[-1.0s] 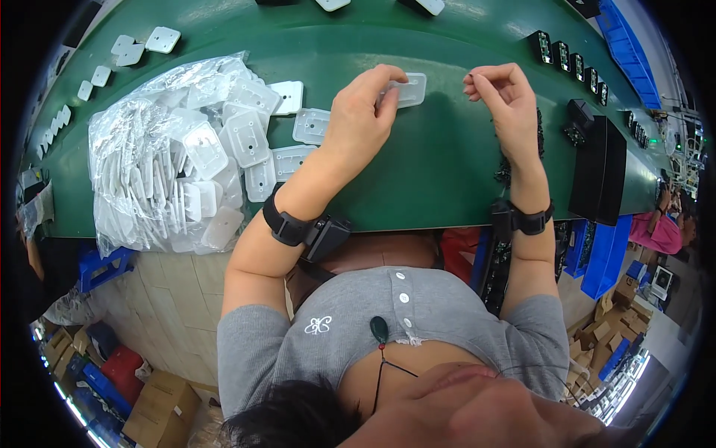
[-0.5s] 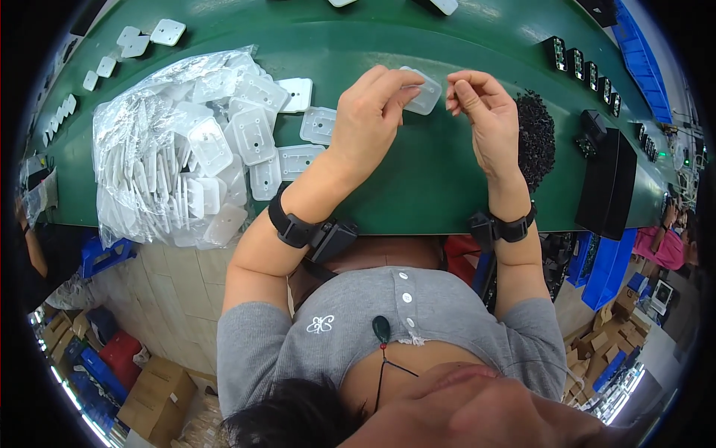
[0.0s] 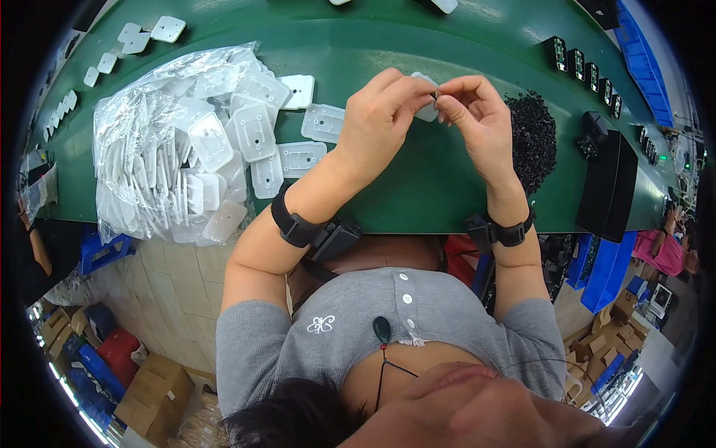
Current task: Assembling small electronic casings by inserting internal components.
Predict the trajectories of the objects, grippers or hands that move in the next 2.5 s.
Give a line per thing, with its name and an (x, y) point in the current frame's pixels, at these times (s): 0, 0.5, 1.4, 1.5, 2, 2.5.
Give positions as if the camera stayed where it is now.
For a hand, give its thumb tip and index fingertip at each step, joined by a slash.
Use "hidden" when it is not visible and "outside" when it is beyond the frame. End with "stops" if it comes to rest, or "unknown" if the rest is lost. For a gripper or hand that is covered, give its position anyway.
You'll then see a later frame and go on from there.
translucent white plastic cover: (425, 97) (436, 85) (435, 98) (434, 93) (391, 111) (417, 100)
small black insert: (434, 95) (431, 89) (421, 95) (420, 96) (390, 103) (414, 99)
black electronic casing: (555, 53) (555, 53) (555, 53) (555, 53) (546, 42) (471, 130)
left hand: (423, 97)/(431, 89) (420, 92)/(423, 83) (424, 101)/(424, 102) (414, 94)/(419, 93) (390, 84)/(382, 75) (399, 114)/(409, 80)
right hand: (440, 99)/(443, 90) (441, 95)/(448, 94) (432, 107)/(444, 97) (427, 103)/(442, 95) (533, 37)/(554, 32) (456, 139)/(474, 112)

